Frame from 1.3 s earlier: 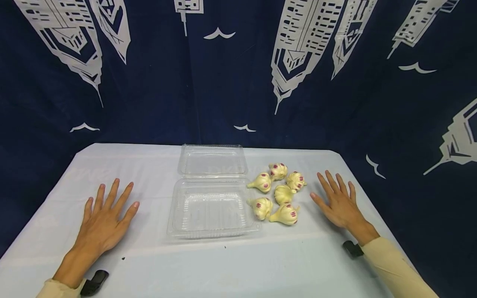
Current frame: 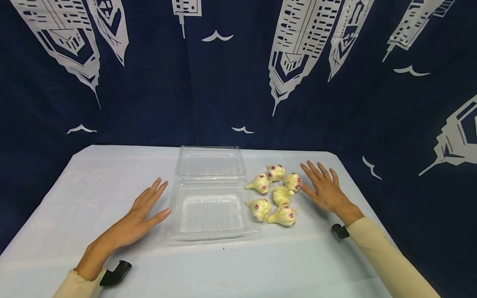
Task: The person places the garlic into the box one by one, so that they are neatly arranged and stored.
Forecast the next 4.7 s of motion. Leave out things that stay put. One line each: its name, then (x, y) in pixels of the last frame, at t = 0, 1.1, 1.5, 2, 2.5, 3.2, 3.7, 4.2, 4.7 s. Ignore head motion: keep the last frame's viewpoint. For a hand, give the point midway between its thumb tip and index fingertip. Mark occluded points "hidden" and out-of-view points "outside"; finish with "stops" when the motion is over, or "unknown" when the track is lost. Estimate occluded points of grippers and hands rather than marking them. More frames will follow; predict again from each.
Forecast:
garlic bulb with purple spots: (293, 182) (293, 182) (294, 183) (300, 178) (295, 175) (281, 172) (265, 174) (245, 178) (226, 182)
left hand: (174, 197) (177, 212) stops
right hand: (306, 174) (299, 182) (299, 181) (302, 176) (296, 172) (282, 173) (269, 175) (250, 180) (231, 182)

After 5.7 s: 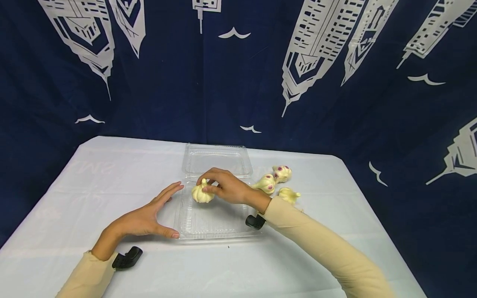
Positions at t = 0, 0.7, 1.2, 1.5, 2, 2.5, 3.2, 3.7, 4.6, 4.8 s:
garlic bulb with purple spots: (203, 193) (197, 196) (196, 197) (196, 196) (197, 198) (195, 203) stops
right hand: (205, 188) (197, 189) (196, 188) (195, 186) (197, 183) (205, 180) (235, 172) (254, 168) (270, 179) (270, 181)

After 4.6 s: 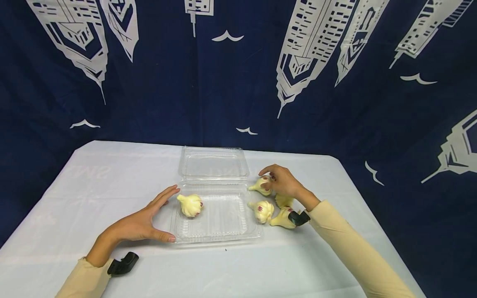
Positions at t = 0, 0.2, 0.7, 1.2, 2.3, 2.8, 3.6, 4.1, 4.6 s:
garlic bulb with purple spots: (262, 186) (262, 186) (263, 186) (265, 183) (262, 175) (253, 178) (230, 194) (219, 203) (207, 212)
right hand: (266, 181) (266, 182) (265, 184) (268, 181) (262, 174) (252, 177) (232, 194) (220, 204) (208, 213)

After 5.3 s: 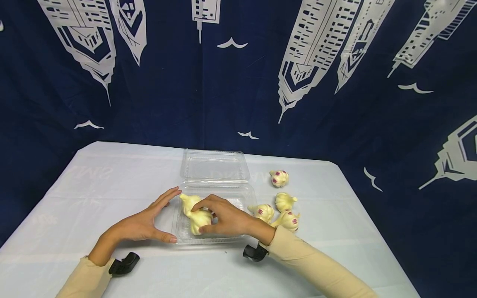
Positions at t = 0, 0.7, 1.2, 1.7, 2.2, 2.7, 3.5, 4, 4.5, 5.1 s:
garlic bulb with purple spots: (200, 221) (194, 225) stops
right hand: (201, 221) (195, 227) (194, 226) (209, 211) (243, 197) (279, 185) (297, 195) (290, 200) (287, 201) (286, 201)

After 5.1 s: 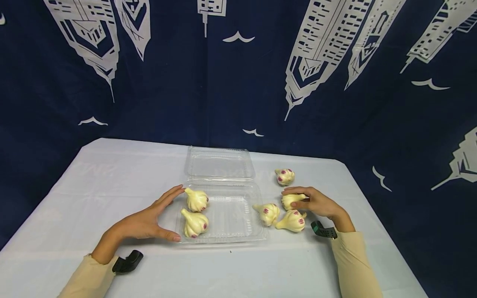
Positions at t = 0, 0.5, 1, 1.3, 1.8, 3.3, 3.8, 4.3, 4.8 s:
garlic bulb with purple spots: (293, 201) (293, 196) (294, 189) (288, 183) (270, 182) (225, 193) (222, 200) stops
right hand: (292, 200) (294, 192) (295, 185) (291, 180) (271, 181) (224, 192) (221, 194) (221, 193) (217, 190)

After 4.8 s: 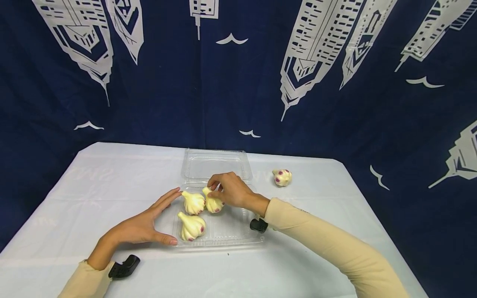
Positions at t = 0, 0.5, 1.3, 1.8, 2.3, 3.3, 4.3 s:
right hand: (213, 192) (215, 192) (215, 193) (215, 192) (227, 190) (281, 206) (291, 220)

